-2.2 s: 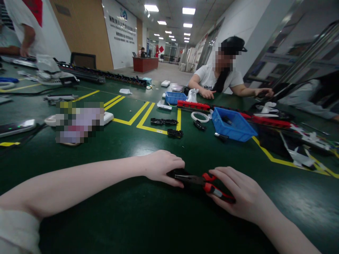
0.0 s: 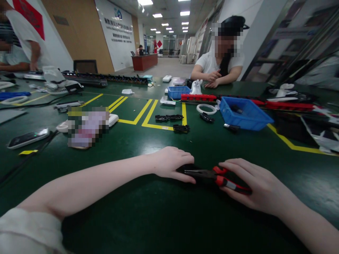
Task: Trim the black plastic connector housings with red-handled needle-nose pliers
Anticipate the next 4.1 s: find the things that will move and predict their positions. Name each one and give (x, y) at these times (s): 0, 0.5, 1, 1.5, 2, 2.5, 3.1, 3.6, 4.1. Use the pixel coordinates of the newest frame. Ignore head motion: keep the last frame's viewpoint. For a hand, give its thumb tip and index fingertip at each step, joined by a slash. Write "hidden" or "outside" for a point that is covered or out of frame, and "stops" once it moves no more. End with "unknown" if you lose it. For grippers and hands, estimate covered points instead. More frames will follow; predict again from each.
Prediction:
red-handled needle-nose pliers: (217, 176) (223, 170) (213, 170) (215, 169) (216, 170) (226, 168) (234, 168) (225, 172) (222, 171)
black plastic connector housing: (189, 170) (187, 166) (187, 166) (185, 167) (182, 166) (183, 168) (184, 166) (187, 168) (190, 174)
left hand: (195, 184)/(188, 168) (196, 177)/(188, 165) (193, 175)/(201, 158) (189, 184)/(200, 155) (185, 181)/(198, 152) (181, 180)/(195, 161) (184, 183)/(200, 157) (197, 189)/(193, 160) (203, 193)/(197, 163)
right hand: (224, 183)/(219, 167) (230, 177)/(227, 159) (222, 177)/(221, 160) (222, 176)/(220, 156) (224, 177)/(219, 161) (233, 172)/(226, 160) (227, 174)/(225, 162) (227, 170)/(225, 168) (225, 168)/(223, 166)

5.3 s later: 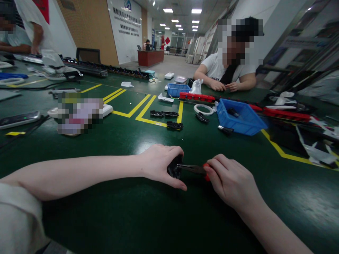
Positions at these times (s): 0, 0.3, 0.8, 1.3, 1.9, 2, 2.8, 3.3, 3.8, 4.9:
red-handled needle-nose pliers: (204, 170) (207, 171) (206, 173) (206, 174) (206, 175) (206, 174) (206, 174) (206, 175) (206, 174) (208, 177)
left hand: (186, 192)/(182, 157) (184, 190)/(184, 158) (184, 186)/(182, 158) (182, 190)/(184, 157) (182, 192)/(185, 159) (182, 192)/(183, 160) (180, 193)/(191, 154) (180, 194)/(187, 158) (180, 194)/(189, 156) (180, 194)/(192, 156)
right hand: (206, 165)/(207, 169) (207, 166)/(209, 170) (197, 174)/(206, 170) (204, 174)/(207, 173) (204, 175)/(207, 175) stops

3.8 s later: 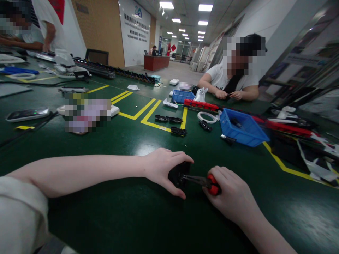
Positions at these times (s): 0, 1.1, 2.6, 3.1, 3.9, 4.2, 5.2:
right hand: (207, 182)/(210, 182) (209, 184)/(212, 183) (207, 191)/(210, 190) (206, 189)/(209, 189) (207, 190)/(209, 190) (206, 189)/(208, 188) (205, 188)/(208, 187)

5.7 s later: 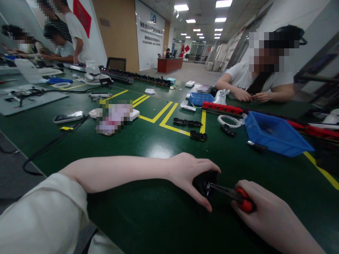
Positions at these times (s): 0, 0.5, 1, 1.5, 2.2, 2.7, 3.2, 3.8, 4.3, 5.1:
left hand: (208, 211)/(220, 172) (211, 210)/(217, 175) (210, 212)/(217, 176) (210, 213)/(218, 177) (209, 215)/(220, 177) (209, 215)/(221, 176) (209, 214)/(216, 179) (209, 215)/(219, 177) (209, 215)/(219, 179) (207, 215)/(218, 180)

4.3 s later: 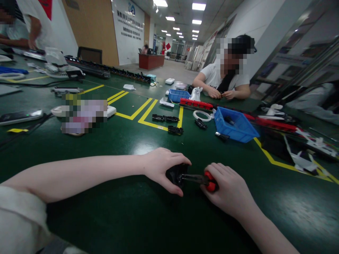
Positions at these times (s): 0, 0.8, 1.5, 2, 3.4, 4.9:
red-handled needle-nose pliers: (206, 180) (207, 181) (206, 180) (207, 180) (207, 179) (218, 173)
left hand: (180, 198)/(190, 165) (179, 199)/(189, 167) (179, 197)/(191, 161) (180, 197)/(190, 163) (181, 195)/(190, 163) (178, 187)/(197, 163)
right hand: (204, 181)/(206, 178) (205, 181)/(207, 181) (205, 180)/(208, 181) (206, 178)/(208, 179) (206, 178)/(207, 179) (212, 174)/(214, 171)

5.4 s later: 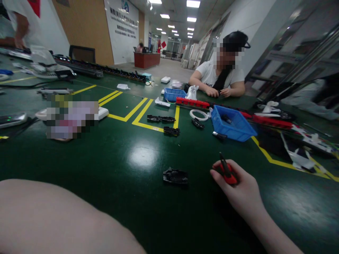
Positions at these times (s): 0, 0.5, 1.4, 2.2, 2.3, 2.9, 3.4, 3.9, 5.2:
red-handled needle-nose pliers: (227, 171) (211, 178) (204, 185) (200, 185) (200, 185) (200, 185) (203, 185) (202, 185) (205, 186)
right hand: (212, 170)/(215, 168) (202, 180)/(203, 168) (195, 187)/(203, 176) (193, 187)/(202, 179) (193, 186)/(202, 179) (194, 185)/(201, 179) (196, 185)/(204, 181) (193, 185)/(203, 181) (196, 187)/(205, 183)

